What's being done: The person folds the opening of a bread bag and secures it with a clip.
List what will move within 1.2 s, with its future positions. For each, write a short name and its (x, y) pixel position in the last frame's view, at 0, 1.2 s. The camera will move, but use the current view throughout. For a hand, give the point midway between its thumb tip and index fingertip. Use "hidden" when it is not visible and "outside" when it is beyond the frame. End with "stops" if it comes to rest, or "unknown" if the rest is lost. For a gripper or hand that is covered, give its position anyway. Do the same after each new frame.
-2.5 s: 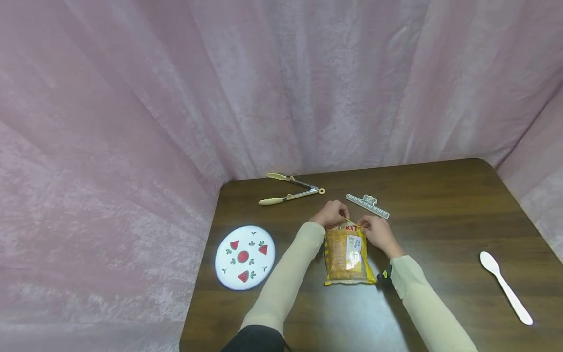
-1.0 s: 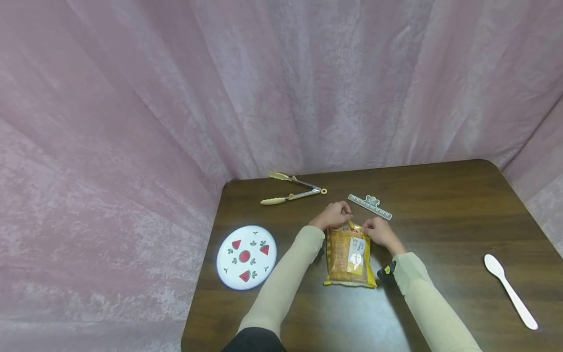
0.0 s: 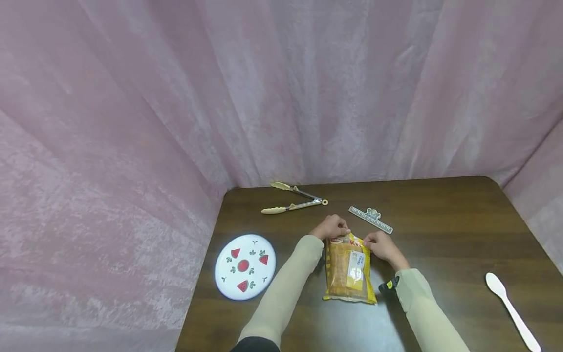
right hand: (361, 245) (366, 226)

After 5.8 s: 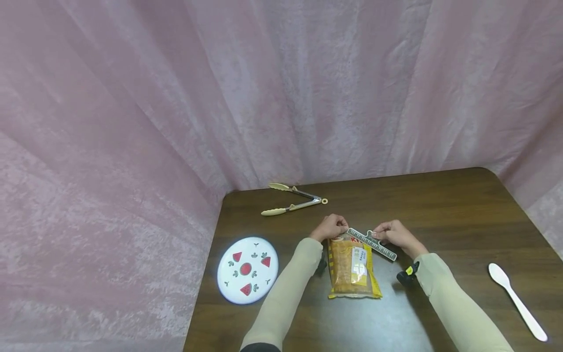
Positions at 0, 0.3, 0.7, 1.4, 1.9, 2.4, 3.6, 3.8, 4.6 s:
wide metal bag clip: hidden (372, 244) (372, 243) (373, 244) (374, 243) (375, 243) (368, 239) (365, 238) (361, 235)

